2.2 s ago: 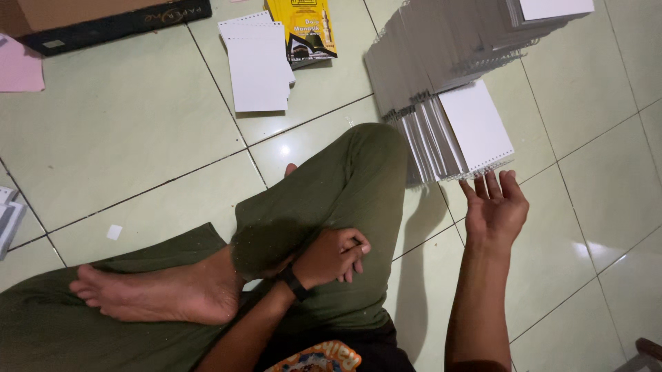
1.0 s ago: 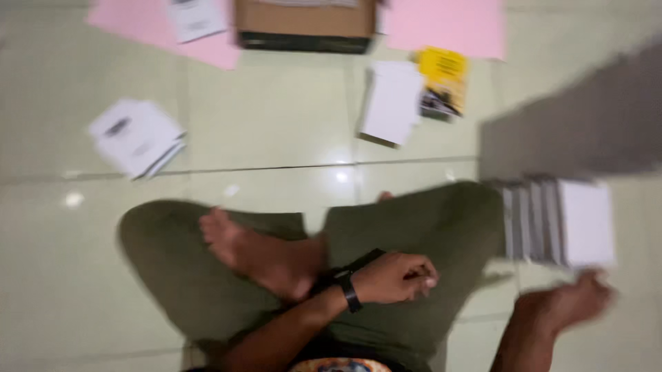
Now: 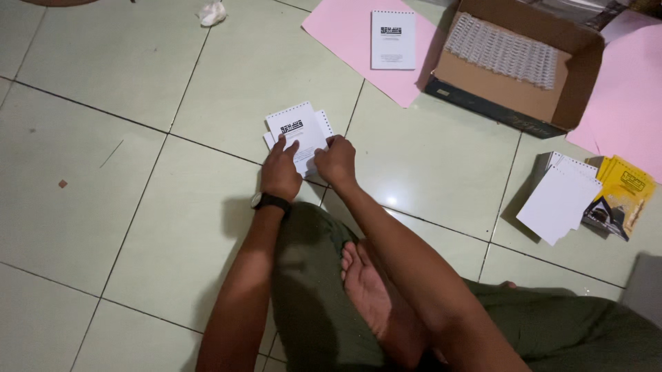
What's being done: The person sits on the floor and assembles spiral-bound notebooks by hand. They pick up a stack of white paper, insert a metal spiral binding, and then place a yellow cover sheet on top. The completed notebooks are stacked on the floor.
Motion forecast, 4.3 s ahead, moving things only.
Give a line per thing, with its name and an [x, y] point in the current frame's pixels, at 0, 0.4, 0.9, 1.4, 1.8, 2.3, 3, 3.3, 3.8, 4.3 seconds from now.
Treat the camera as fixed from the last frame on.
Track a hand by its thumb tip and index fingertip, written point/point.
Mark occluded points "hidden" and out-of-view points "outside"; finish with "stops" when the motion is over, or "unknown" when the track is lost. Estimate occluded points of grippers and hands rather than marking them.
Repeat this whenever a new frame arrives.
stack of white punched notebook pages: [297, 136] [328, 153] [502, 164] [496, 170] [497, 168] [496, 175] [503, 186] [513, 194] [512, 205] [505, 200]
yellow cover sheet: [621, 198] [621, 198] [621, 198] [621, 198] [621, 198] [621, 198] [624, 197] [622, 199] [596, 186] [469, 186]
left hand: [293, 172]/[296, 142] [323, 144]/[291, 124] [467, 159]/[443, 137] [457, 172]/[456, 163] [460, 173]/[455, 164] [460, 174]/[456, 162] [468, 183]/[465, 169] [476, 186]/[475, 172] [482, 192]/[479, 176] [473, 173]/[475, 168]
right hand: [320, 150]/[328, 143] [348, 171]/[353, 155] [483, 181]/[504, 154] [475, 186]/[481, 174] [471, 188]/[486, 172] [472, 197]/[489, 174] [608, 234]/[617, 208] [627, 237]/[619, 220] [645, 221]/[634, 218] [472, 223]/[468, 215]

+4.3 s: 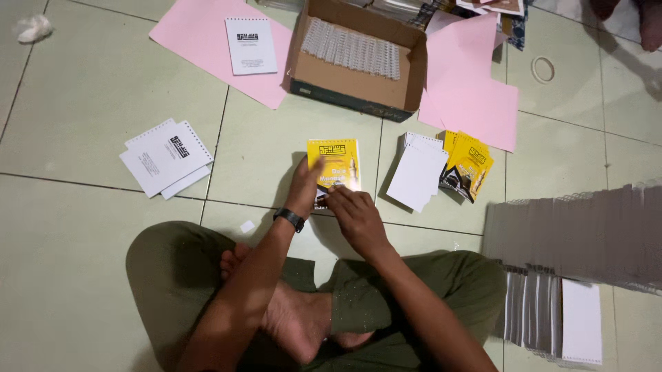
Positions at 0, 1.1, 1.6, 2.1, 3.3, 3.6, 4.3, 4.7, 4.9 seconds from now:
stack of white punched notebook pages: [336, 176] [337, 182] [333, 168] [338, 157] [332, 137] [328, 136] [284, 121] [260, 138] [262, 145]
yellow cover sheet: [333, 172] [330, 184] [321, 137] hidden hidden hidden hidden hidden hidden
blank white cover sheet: [417, 176] [359, 167] [332, 172] [338, 162] [334, 142] [330, 140] [287, 125] [262, 141] [263, 147]
white wire spiral binding: hidden hidden hidden hidden [393, 55] [397, 49] [370, 112] [306, 228] [306, 228]
white wire spiral binding: hidden hidden hidden hidden hidden [410, 60] [395, 129] [345, 218] [345, 218]
left hand: [325, 158]/[331, 154] [332, 168]/[331, 159] [326, 163]/[318, 146] [323, 163]/[319, 152] [325, 140]/[321, 143] [321, 141]/[318, 143] [284, 134]/[276, 134] [258, 148]/[247, 141] [258, 155]/[247, 148]
right hand: [331, 204]/[325, 198] [384, 190]/[368, 177] [344, 185]/[371, 158] [343, 172]/[345, 163] [391, 65]/[404, 65] [396, 50]/[406, 57] [375, 134]/[386, 125] [364, 206]/[378, 197] [352, 220]/[354, 217]

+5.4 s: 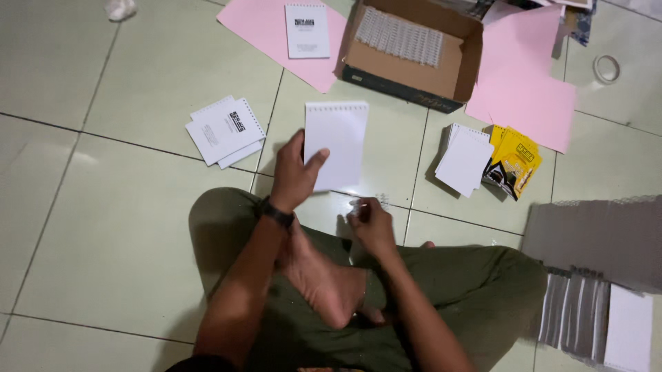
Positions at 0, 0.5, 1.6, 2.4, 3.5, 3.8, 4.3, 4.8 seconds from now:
stack of white punched notebook pages: [335, 145] [395, 292] [428, 355] [429, 371] outside outside [425, 370] outside
blank white cover sheet: [335, 147] [395, 294] [428, 356] outside outside outside [425, 371] outside
white wire spiral binding: [354, 210] [431, 269] [489, 338] [495, 365] outside [472, 359] [489, 370] [471, 359]
left hand: [330, 148]/[321, 143] [388, 287]/[378, 273] [419, 348]/[410, 332] [412, 368]/[410, 329] outside/[440, 333] outside/[431, 334] outside/[434, 329] outside/[424, 331]
right hand: [350, 217]/[360, 205] [427, 264]/[424, 238] [457, 318]/[456, 300] [457, 352]/[437, 289] [450, 337]/[449, 332] [432, 327]/[430, 330] [437, 335]/[453, 335] [438, 342]/[441, 333]

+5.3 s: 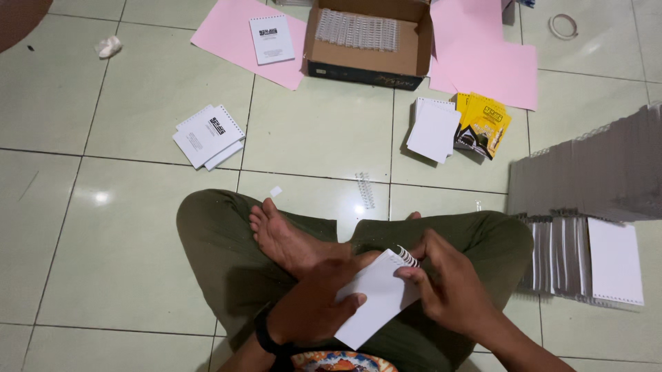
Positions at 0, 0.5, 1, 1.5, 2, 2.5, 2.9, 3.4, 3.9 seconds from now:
stack of white punched notebook pages: [379, 297] [368, 296] [364, 293] [365, 295] [369, 290] [372, 294] [374, 293] [394, 292] [380, 284]
blank white cover sheet: [379, 298] [368, 297] [364, 294] [365, 296] [369, 291] [372, 299] [372, 303] hidden hidden
white wire spiral binding: [408, 257] [403, 260] [399, 259] [398, 258] [405, 257] [409, 266] [404, 274] [410, 293] [423, 278]
left hand: [361, 297]/[382, 254] [355, 292]/[370, 255] [351, 291]/[366, 254] [352, 293]/[364, 252] [353, 289]/[363, 245] [358, 299]/[380, 262] [348, 303]/[387, 269] [363, 309]/[390, 285] [382, 338]/[397, 296]
right hand: [401, 267]/[413, 266] [400, 279]/[412, 276] [396, 282]/[410, 278] [407, 280]/[413, 283] [407, 282]/[404, 254] [400, 275]/[413, 275] [390, 283]/[399, 272] [404, 307]/[409, 300] [426, 323]/[424, 303]

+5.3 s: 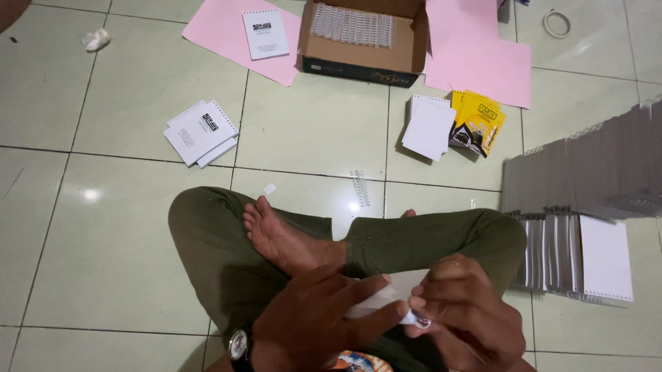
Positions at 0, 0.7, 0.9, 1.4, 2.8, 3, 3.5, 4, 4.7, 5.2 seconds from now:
stack of white punched notebook pages: [391, 295] [389, 297] [380, 301] [375, 306] [365, 294] [365, 296] [372, 295] [374, 289] [419, 288] [513, 291]
blank white cover sheet: hidden hidden hidden hidden [362, 303] [363, 305] [372, 301] [370, 298] [418, 290] [513, 292]
white wire spiral binding: [421, 315] [421, 309] [419, 309] [411, 321] [399, 275] [405, 280] [404, 270] [405, 268] [447, 264] [544, 276]
left hand: [379, 359]/[398, 308] [365, 336]/[378, 291] [367, 354]/[377, 302] [361, 364]/[369, 303] [333, 296]/[366, 274] [335, 303]/[371, 285] [350, 295]/[376, 263] [351, 294]/[377, 262] [394, 287]/[411, 260] [496, 283]/[511, 265]
right hand: [402, 318]/[416, 305] [428, 308]/[437, 294] [426, 308]/[434, 296] [413, 322]/[406, 283] [396, 295]/[393, 280] [393, 300]/[408, 287] [397, 279]/[413, 280] [387, 294]/[388, 253] [450, 278]/[453, 273] [535, 285]/[538, 276]

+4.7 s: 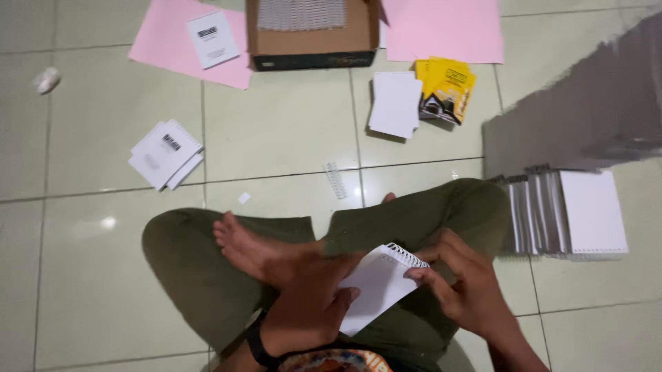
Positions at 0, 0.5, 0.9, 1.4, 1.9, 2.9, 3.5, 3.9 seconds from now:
stack of white punched notebook pages: [381, 286] [489, 270] [607, 269] [614, 215] [615, 209] [608, 211] [633, 206] [615, 288]
blank white cover sheet: [381, 288] [489, 271] [607, 269] [614, 215] [615, 209] [608, 211] [633, 206] [612, 292]
white wire spiral binding: [408, 256] [520, 248] outside [634, 263] [632, 256] [621, 260] outside outside
left hand: [354, 290]/[371, 258] [468, 265]/[485, 242] [593, 217]/[571, 205] [530, 211]/[528, 213] [513, 220]/[510, 219] [509, 219]/[505, 218] [511, 216]/[512, 214] [587, 270]/[586, 262]
right hand: [412, 270]/[416, 264] [512, 258]/[515, 249] [645, 306]/outside [630, 254]/[637, 260] [634, 256]/[637, 258] [634, 259]/[629, 250] [659, 244]/outside outside

